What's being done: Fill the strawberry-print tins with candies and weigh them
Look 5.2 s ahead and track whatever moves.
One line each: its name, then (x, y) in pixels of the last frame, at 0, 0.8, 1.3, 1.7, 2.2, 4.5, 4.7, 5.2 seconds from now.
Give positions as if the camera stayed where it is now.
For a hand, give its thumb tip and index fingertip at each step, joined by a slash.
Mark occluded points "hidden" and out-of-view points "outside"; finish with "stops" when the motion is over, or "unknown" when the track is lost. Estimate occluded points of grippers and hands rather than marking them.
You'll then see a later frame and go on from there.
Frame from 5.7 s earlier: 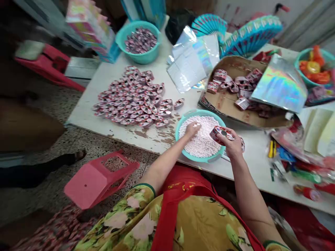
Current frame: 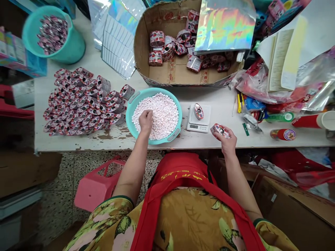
strawberry-print tin: (198, 112) (194, 105) (173, 127) (162, 124) (166, 120) (228, 120) (229, 120) (231, 132)
strawberry-print tin: (220, 131) (212, 113) (204, 108) stops
left hand: (152, 112)/(154, 113) (197, 110)/(196, 103) (166, 123)/(168, 117) (153, 108)/(157, 114) (156, 110)/(158, 109) unknown
right hand: (215, 133)/(221, 126) (208, 113)/(212, 108) (170, 133)/(173, 122) (158, 128)/(163, 121) (163, 130)/(167, 119) (224, 121)/(233, 116) (224, 121)/(232, 118) (227, 132)/(234, 129)

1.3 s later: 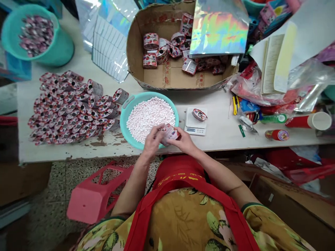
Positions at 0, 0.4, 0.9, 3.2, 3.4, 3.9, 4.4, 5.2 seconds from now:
strawberry-print tin: (169, 134) (158, 130) (162, 127) (224, 125) (226, 125) (227, 137) (221, 125) (217, 125)
strawberry-print tin: (199, 114) (199, 114) (199, 114) (199, 114) (199, 114) (199, 114) (202, 110) (166, 117)
left hand: (162, 130)/(164, 124) (148, 114)/(152, 121) (152, 117)/(154, 115) unknown
right hand: (166, 141)/(169, 129) (154, 135)/(159, 127) (159, 138)/(163, 126) (221, 126)/(229, 122) (220, 127)/(228, 123) (223, 137)/(230, 134) (216, 127)/(224, 123) (166, 124)/(175, 112)

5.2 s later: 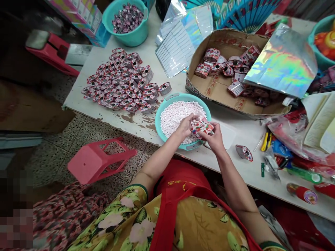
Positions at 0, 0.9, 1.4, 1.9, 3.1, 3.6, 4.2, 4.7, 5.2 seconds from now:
strawberry-print tin: (202, 127) (225, 138) stops
strawberry-print tin: (236, 89) (236, 89) (232, 91) (238, 88) (190, 120) (197, 119) (182, 119) (182, 117) (178, 119)
left hand: (196, 114)/(198, 117) (192, 123)/(188, 116) (189, 120)/(189, 118) (182, 111)/(181, 112) (180, 108)/(179, 113) (177, 101)/(177, 107) (177, 93)/(177, 102) (172, 90)/(175, 102) unknown
right hand: (199, 133)/(209, 125) (228, 131)/(241, 126) (227, 98)/(240, 88) (244, 85)/(241, 89) (188, 123)/(199, 118) (194, 122)/(198, 114) (178, 121)/(181, 115) (177, 120)/(184, 113) (173, 121)/(179, 117)

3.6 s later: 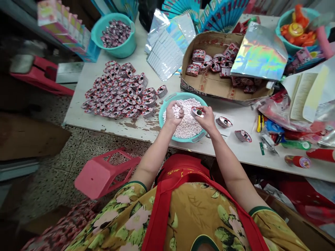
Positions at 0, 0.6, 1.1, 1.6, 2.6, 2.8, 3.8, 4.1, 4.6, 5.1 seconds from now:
strawberry-print tin: (224, 122) (224, 122) (224, 122) (224, 122) (224, 122) (224, 122) (224, 122) (224, 122) (224, 122) (226, 133)
strawberry-print tin: (197, 112) (186, 115) (189, 111) (186, 113) (187, 118) (191, 120) (244, 159) (241, 157) (241, 156) (242, 160)
left hand: (177, 100)/(178, 105) (176, 92)/(178, 101) (172, 91)/(176, 100) unknown
right hand: (195, 116)/(197, 108) (181, 118)/(182, 112) (180, 117)/(184, 110) (176, 118)/(180, 114) (182, 120)/(183, 114) (188, 123)/(190, 116) (242, 157)/(247, 153) (239, 154)/(244, 151) (240, 153)/(244, 150) (243, 156)/(247, 154)

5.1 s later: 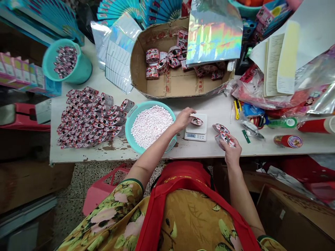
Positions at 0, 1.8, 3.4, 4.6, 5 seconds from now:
strawberry-print tin: (221, 129) (222, 127) (224, 123) (204, 114) (194, 112)
strawberry-print tin: (196, 121) (120, 130) stops
strawberry-print tin: (226, 141) (199, 117) (200, 114) (122, 139) (126, 132)
left hand: (192, 119)/(197, 116) (165, 123)/(163, 121) (195, 113)/(202, 111) (129, 138)/(123, 137) (133, 132)/(130, 128)
right hand: (220, 140)/(226, 134) (218, 129)/(225, 125) (220, 125)/(225, 123) (202, 117)/(210, 113) (202, 116)/(212, 107)

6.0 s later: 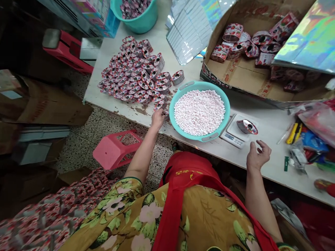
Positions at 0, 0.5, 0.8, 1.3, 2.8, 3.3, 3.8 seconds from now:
strawberry-print tin: (247, 127) (247, 127) (247, 127) (251, 123) (145, 115) (148, 107) (149, 106)
strawberry-print tin: (252, 50) (252, 50) (252, 50) (252, 50) (252, 50) (236, 47) (251, 48)
left hand: (164, 116)/(166, 113) (163, 115)/(165, 114) (193, 115)/(193, 112) (200, 113)/(198, 113) (150, 119)/(144, 116) (165, 118)/(151, 111) (169, 110)/(159, 104)
right hand: (253, 142)/(257, 140) (257, 147)/(259, 145) (258, 146)/(260, 144) (246, 125)/(253, 121) (242, 61)/(256, 41) (228, 52)/(237, 42) (243, 61)/(257, 46)

